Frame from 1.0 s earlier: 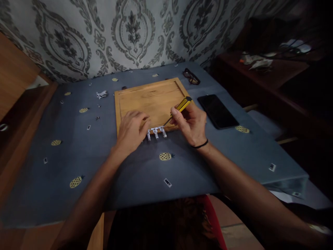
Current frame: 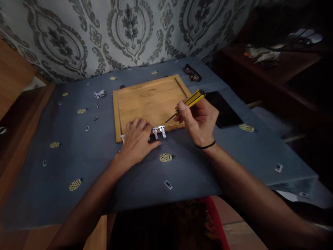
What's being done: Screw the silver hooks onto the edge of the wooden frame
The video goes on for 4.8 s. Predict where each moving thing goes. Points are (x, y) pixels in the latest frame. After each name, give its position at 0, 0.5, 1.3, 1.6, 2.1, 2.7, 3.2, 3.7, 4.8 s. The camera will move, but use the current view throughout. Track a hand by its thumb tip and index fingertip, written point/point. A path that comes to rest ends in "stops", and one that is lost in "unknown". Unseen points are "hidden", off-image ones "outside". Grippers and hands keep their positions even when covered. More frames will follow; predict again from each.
yellow and black screwdriver: (188, 103) (188, 104) (190, 102) (191, 102) (183, 106) (177, 109) (176, 110) (172, 112) (186, 106)
left hand: (159, 141)/(153, 132) (160, 140)/(153, 132) (166, 139)/(159, 129) (166, 138)/(160, 130) (166, 139)/(159, 130) (166, 139)/(159, 129) (166, 138)/(160, 129) (166, 138)/(161, 127) (167, 139)/(158, 129)
right hand: (177, 104)/(178, 109) (176, 105)/(177, 109) (178, 104)/(177, 107) (180, 103)/(178, 108) (171, 110)/(173, 113) (167, 112)/(168, 115) (164, 116)/(166, 113) (160, 118)/(167, 119) (170, 107)/(177, 113)

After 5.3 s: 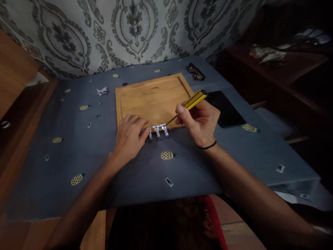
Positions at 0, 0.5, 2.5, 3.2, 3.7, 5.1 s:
yellow and black screwdriver: (190, 104) (183, 111) (233, 110) (198, 114) stops
left hand: (149, 126)/(149, 126) (155, 135)/(151, 128) (150, 130)/(154, 126) (122, 118)/(126, 115) (81, 114)/(87, 111) (100, 119)/(99, 121)
right hand: (175, 106)/(179, 113) (175, 109)/(177, 125) (222, 112)/(212, 107) (194, 112)/(190, 112) (189, 110)/(190, 111) (194, 109)/(191, 113)

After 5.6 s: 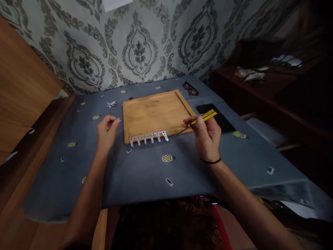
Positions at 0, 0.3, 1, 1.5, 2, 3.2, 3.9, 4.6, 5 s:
yellow and black screwdriver: (200, 119) (170, 148) (179, 153) (180, 148) (200, 116) (212, 115) (213, 115) (213, 116) (206, 117)
small metal screw: hidden hidden (166, 155) (168, 149) (165, 128) (169, 130) (169, 131) hidden hidden
left hand: (118, 120)/(118, 123) (161, 146)/(159, 152) (166, 155)/(166, 157) (166, 147)/(167, 151) (164, 128)/(164, 130) (167, 133)/(170, 135) (168, 132)/(168, 135) (165, 125)/(164, 128) (170, 143)/(164, 130)
right hand: (200, 117)/(191, 120) (162, 151)/(162, 155) (168, 153)/(167, 159) (169, 149)/(168, 155) (202, 109)/(184, 113) (207, 117)/(195, 111) (207, 115)/(195, 113) (209, 115)/(194, 117) (205, 114)/(193, 113)

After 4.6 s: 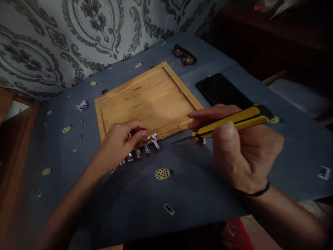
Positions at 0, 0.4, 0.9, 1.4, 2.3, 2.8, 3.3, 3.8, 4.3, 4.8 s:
yellow and black screwdriver: (229, 124) (212, 124) (171, 122) (173, 124) (168, 127) (173, 125) (173, 126) (176, 125) (172, 126) (171, 125)
left hand: (147, 131)/(148, 134) (160, 153)/(149, 137) (159, 152)/(147, 137) stops
right hand: (218, 124)/(188, 123) (208, 120)/(184, 115) (165, 115)/(153, 118) (167, 121)/(157, 119) (161, 124)/(153, 121) (166, 122)/(158, 120) (166, 124)/(159, 122) (171, 123)/(161, 120) (166, 122)/(158, 121) (163, 124)/(158, 123)

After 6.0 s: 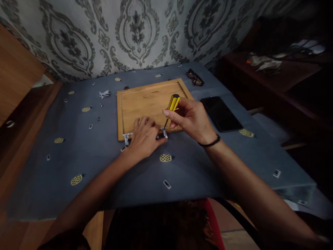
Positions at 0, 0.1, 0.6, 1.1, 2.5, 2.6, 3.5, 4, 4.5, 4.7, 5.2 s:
yellow and black screwdriver: (172, 109) (172, 109) (176, 113) (175, 116) (176, 116) (176, 116) (181, 114) (201, 106) (189, 110) (189, 110) (185, 111)
right hand: (159, 115)/(170, 115) (160, 114)/(169, 114) (168, 116)/(172, 115) (169, 117)/(173, 115) (170, 116)/(173, 113) (170, 116)/(173, 113) (174, 113)/(179, 116) (198, 101)/(196, 105) (182, 109)/(185, 114) (182, 108)/(185, 114) (178, 109)/(182, 116)

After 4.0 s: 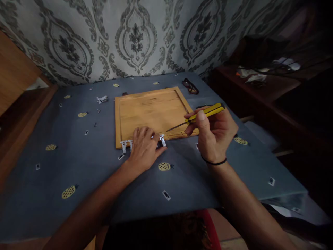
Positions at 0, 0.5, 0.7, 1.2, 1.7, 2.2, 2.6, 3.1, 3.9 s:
yellow and black screwdriver: (200, 116) (188, 119) (188, 119) (184, 120) (187, 120) (183, 121) (181, 122) (175, 129) (161, 123)
right hand: (198, 111)/(195, 115) (182, 118)/(184, 123) (182, 117)/(184, 123) (177, 119)/(181, 124) (180, 119)/(182, 123) (177, 120)/(181, 125) (173, 124)/(174, 122) (168, 133)/(166, 130) (152, 131)/(161, 124)

